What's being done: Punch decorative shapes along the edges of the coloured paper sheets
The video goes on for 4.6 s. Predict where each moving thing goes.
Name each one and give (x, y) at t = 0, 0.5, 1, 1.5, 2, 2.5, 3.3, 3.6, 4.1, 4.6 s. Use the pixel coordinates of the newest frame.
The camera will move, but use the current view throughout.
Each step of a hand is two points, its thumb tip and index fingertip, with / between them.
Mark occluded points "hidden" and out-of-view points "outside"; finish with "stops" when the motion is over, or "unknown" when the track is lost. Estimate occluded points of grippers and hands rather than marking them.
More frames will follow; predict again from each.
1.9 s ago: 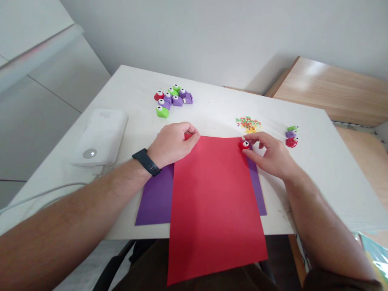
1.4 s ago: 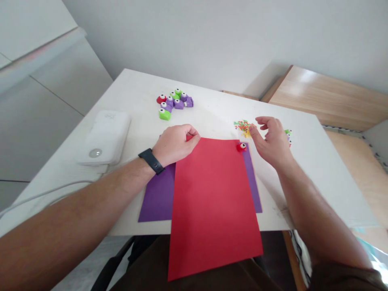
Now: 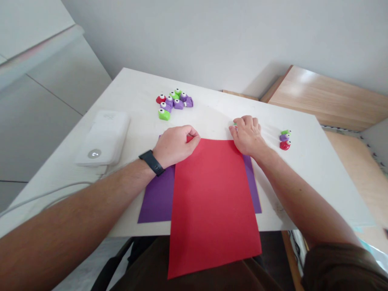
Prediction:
right hand: (231, 128)/(233, 123) (242, 122)/(238, 123) (250, 144)/(246, 139) (243, 150)/(238, 146) (245, 151)/(240, 145) (244, 153)/(238, 147) (241, 152)/(239, 157) (241, 151)/(240, 159) (243, 151)/(239, 146) (244, 149)/(242, 143)

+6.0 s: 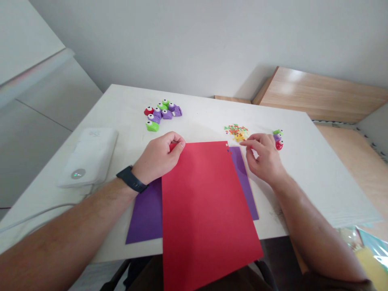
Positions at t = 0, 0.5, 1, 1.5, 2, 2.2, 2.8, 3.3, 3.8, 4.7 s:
red craft punch: hidden hidden hidden (253, 145) (254, 145) (254, 145) (252, 144) (240, 150) (235, 153) (236, 152)
right hand: (248, 150)/(240, 145) (245, 155)/(232, 149) (243, 153)/(234, 145) (248, 145)/(248, 135) (250, 145)/(250, 139) (251, 145)/(250, 140) (245, 145)/(247, 141) (235, 152)/(235, 145) (235, 155)/(232, 148) (235, 155)/(232, 149)

